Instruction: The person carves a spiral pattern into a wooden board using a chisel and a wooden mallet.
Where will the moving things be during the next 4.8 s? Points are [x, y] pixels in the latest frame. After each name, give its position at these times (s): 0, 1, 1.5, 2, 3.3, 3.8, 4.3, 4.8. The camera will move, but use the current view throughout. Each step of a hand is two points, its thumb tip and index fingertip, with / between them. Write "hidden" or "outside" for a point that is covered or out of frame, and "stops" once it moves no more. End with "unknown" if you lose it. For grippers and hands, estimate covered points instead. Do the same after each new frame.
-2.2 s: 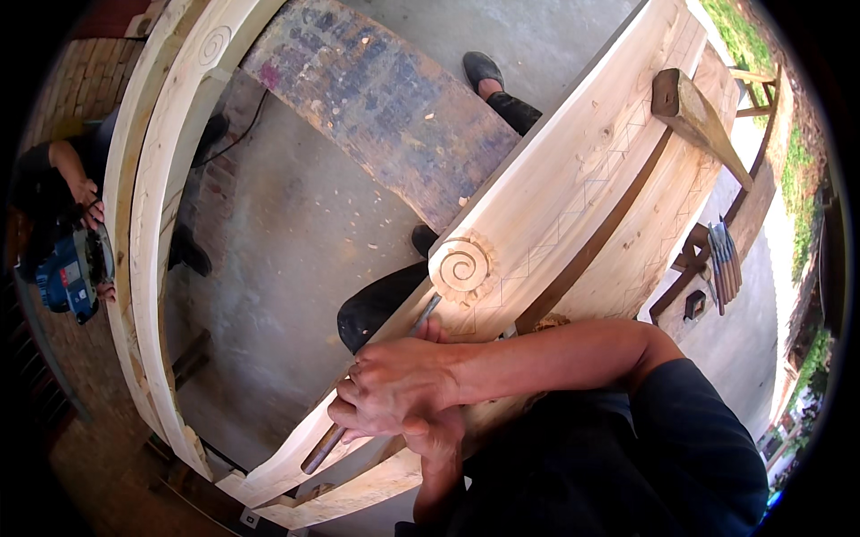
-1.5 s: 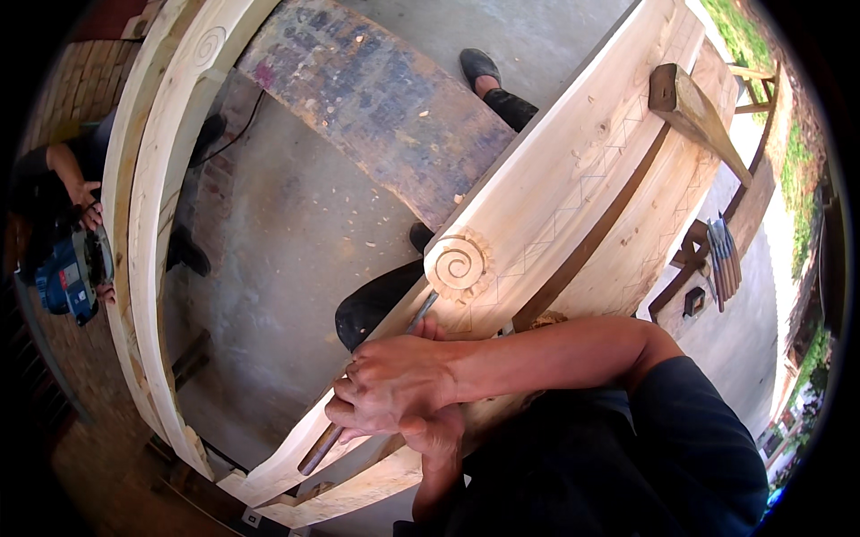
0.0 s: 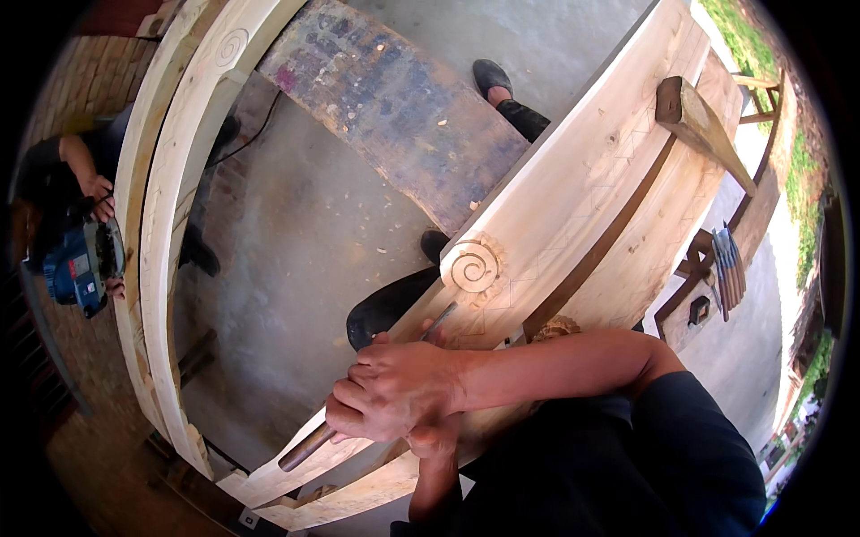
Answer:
wooden-handled carving chisel: [360, 392] [343, 356] [339, 350] [340, 342] [344, 359] [341, 341] [324, 336] [320, 321]
left hand: [413, 427]/[390, 325] [406, 397]/[353, 322] [410, 371]/[354, 314] [423, 367]/[364, 296] [419, 381]/[354, 317] [429, 365]/[368, 295] [386, 373]/[352, 295] [408, 355]/[346, 296]
right hand: [346, 434]/[361, 404] [320, 399]/[339, 366] [315, 389]/[335, 358] [314, 377]/[335, 346] [323, 410]/[339, 378] [317, 378]/[337, 348] [298, 379]/[317, 349] [285, 358]/[307, 330]

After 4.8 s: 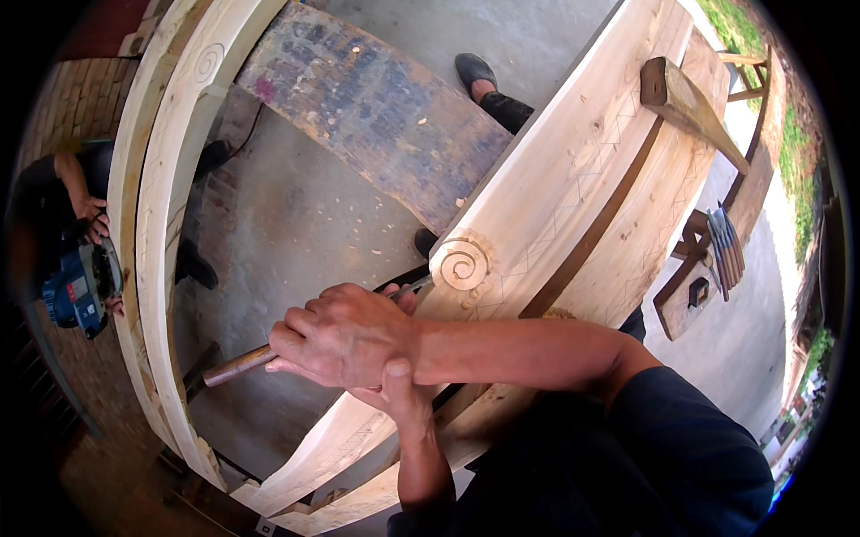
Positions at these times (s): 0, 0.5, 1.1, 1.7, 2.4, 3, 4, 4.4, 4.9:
wooden-handled carving chisel: [314, 330] [314, 326] [319, 314] [319, 343] [315, 326] [320, 349] [319, 343] [320, 343] [323, 324]
left hand: [402, 359]/[339, 304] [403, 355]/[341, 299] [408, 344]/[355, 288] [390, 351]/[355, 306] [411, 347]/[350, 294] [411, 347]/[351, 304] [389, 349]/[354, 304] [402, 350]/[361, 299] [398, 351]/[364, 299]
right hand: [282, 369]/[303, 340] [281, 364]/[305, 336] [287, 352]/[311, 325] [291, 382]/[314, 353] [286, 363]/[313, 335] [301, 401]/[318, 369] [297, 385]/[317, 352] [294, 383]/[317, 351] [294, 361]/[315, 335]

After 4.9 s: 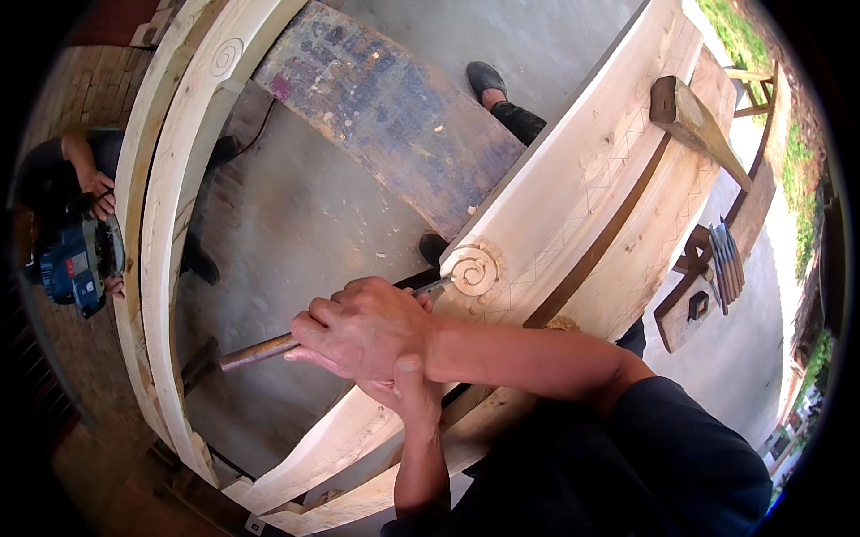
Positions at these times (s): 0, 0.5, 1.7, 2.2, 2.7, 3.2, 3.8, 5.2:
wooden-handled carving chisel: [331, 324] [325, 341] [528, 279] [715, 277] [762, 314] [756, 300] [661, 91] [307, 307]
left hand: [406, 353]/[371, 301] [403, 368]/[358, 316] [362, 428]/[403, 354] [417, 338]/[424, 328] [553, 377]/[554, 379] [555, 377]/[555, 379] [561, 332]/[511, 288] [403, 365]/[360, 293]
right hand: [300, 360]/[322, 334] [300, 380]/[323, 351] [516, 296]/[536, 273] [699, 286]/[698, 284] [759, 308]/[761, 302] [752, 296]/[752, 288] [628, 99]/[610, 20] [268, 335]/[259, 304]

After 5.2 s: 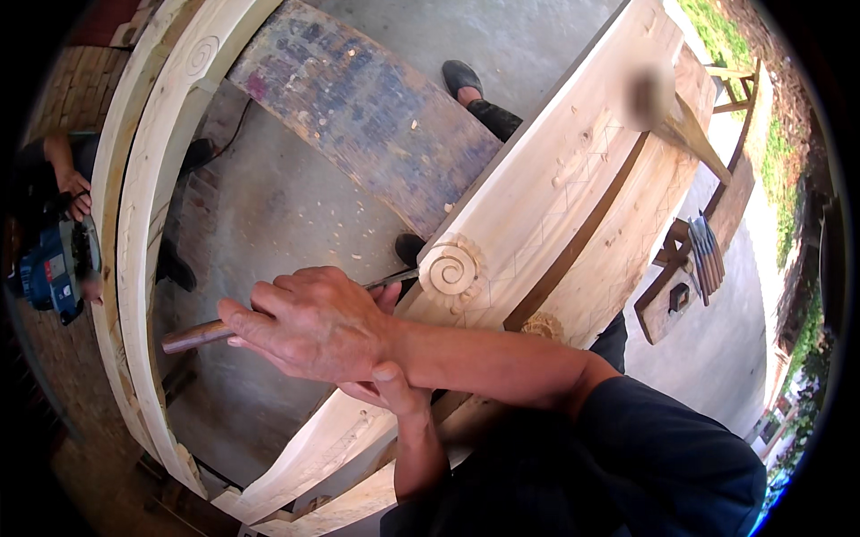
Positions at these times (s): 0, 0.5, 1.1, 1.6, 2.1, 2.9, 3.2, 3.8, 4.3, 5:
wooden-handled carving chisel: [285, 311] [278, 306] [282, 291] [286, 283] [291, 279] [286, 309] [286, 311] [293, 298] [288, 307] [295, 284]
left hand: [386, 369]/[339, 296] [382, 360]/[334, 288] [390, 347]/[352, 269] [386, 342]/[355, 267] [389, 339]/[355, 268] [375, 355]/[349, 288] [378, 352]/[347, 285] [382, 335]/[354, 277] [382, 347]/[350, 281] [388, 336]/[356, 269]
right hand: [246, 342]/[235, 310] [242, 338]/[228, 299] [238, 318]/[234, 285] [242, 306]/[241, 279] [248, 301]/[247, 273] [247, 341]/[244, 315] [249, 339]/[245, 316] [251, 320]/[251, 298] [247, 334]/[246, 310] [256, 310]/[259, 285]

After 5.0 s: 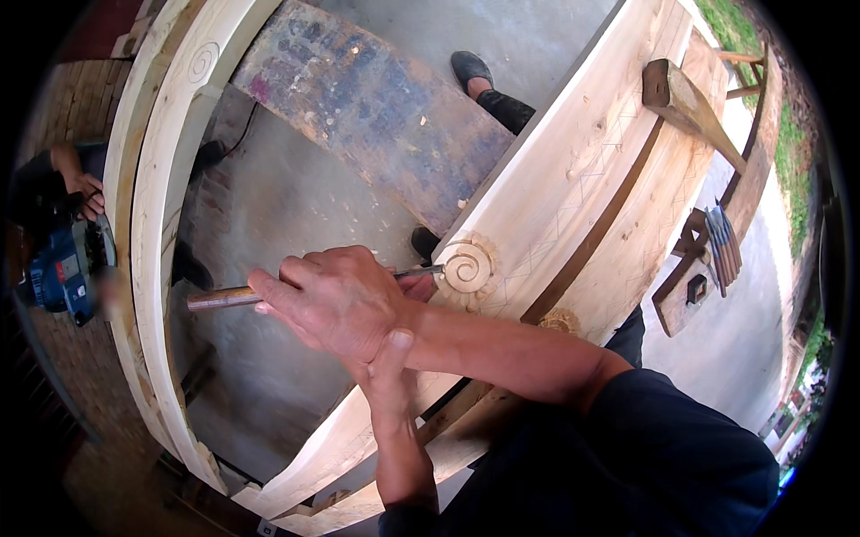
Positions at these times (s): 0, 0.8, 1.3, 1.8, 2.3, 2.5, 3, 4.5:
wooden-handled carving chisel: [309, 287] [299, 308] [306, 288] [302, 320] [308, 294] [311, 277] [306, 303] [299, 278]
left hand: [402, 338]/[370, 269] [399, 350]/[358, 284] [403, 334]/[366, 273] [374, 374]/[360, 295] [390, 351]/[352, 283] [384, 344]/[362, 275] [372, 365]/[353, 294] [386, 369]/[355, 292]
right hand: [271, 314]/[272, 289] [264, 340]/[255, 312] [269, 313]/[263, 287] [274, 351]/[254, 315] [268, 320]/[258, 289] [276, 307]/[266, 273] [272, 337]/[267, 308] [269, 305]/[257, 265]

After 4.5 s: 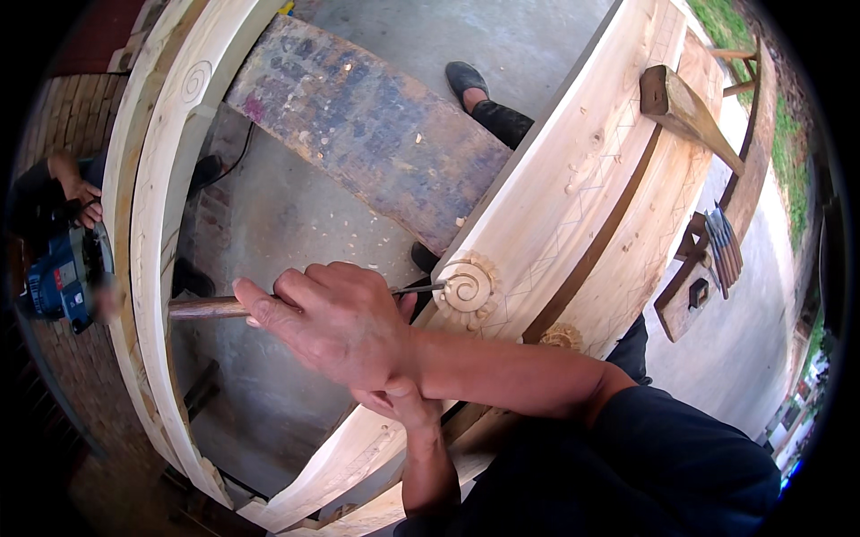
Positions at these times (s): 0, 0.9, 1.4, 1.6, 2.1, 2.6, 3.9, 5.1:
wooden-handled carving chisel: [298, 301] [304, 324] [312, 309] [358, 349] [767, 279] [739, 297] [302, 209] [297, 231]
left hand: [388, 390]/[355, 311] [379, 387]/[345, 320] [383, 392]/[371, 313] [451, 405]/[407, 347] [497, 346]/[470, 333] [492, 324]/[465, 306] [408, 249]/[412, 244] [393, 248]/[402, 247]
right hand: [269, 328]/[256, 288] [265, 354]/[256, 323] [279, 347]/[270, 313] [347, 359]/[340, 329] [771, 277]/[770, 271] [743, 295]/[742, 287] [239, 182]/[255, 223] [226, 217]/[249, 243]

